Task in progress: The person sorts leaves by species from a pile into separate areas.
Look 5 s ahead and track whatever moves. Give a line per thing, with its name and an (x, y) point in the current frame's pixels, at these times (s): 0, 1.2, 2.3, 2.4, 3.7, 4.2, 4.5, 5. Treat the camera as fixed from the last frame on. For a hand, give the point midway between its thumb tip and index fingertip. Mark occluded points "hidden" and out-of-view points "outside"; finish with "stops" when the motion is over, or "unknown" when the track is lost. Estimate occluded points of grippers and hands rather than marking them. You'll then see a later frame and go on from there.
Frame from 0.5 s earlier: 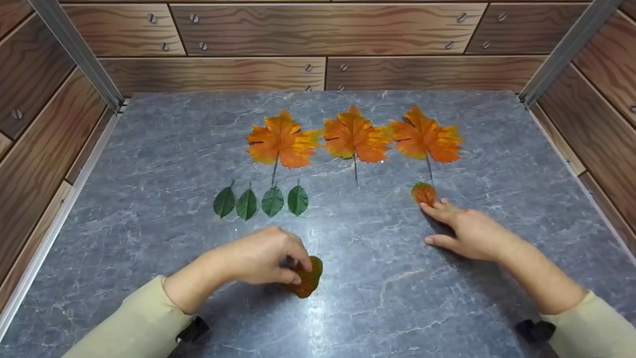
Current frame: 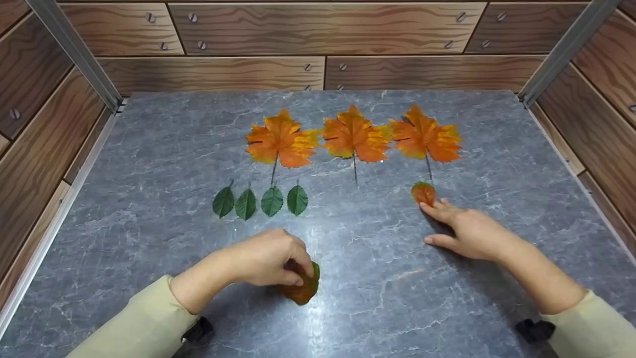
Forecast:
small orange-green oval leaf: (304, 284) (335, 235) (393, 190) (393, 191) (394, 197) stops
left hand: (316, 282) (349, 228) (399, 196) (399, 196) (359, 210) (324, 244) (322, 257) (321, 264)

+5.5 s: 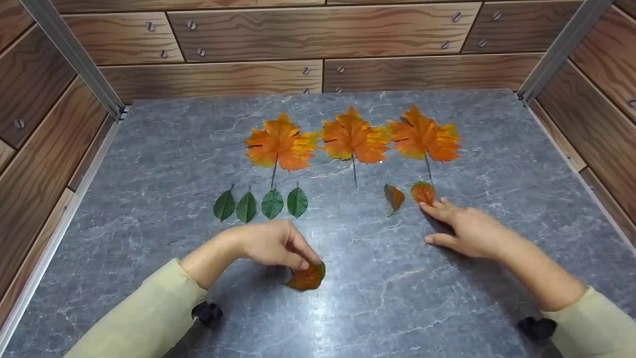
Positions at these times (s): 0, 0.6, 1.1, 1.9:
small orange-green oval leaf: (307, 276) (308, 278) (311, 273) (357, 204)
left hand: (323, 268) (324, 274) (326, 268) (366, 204)

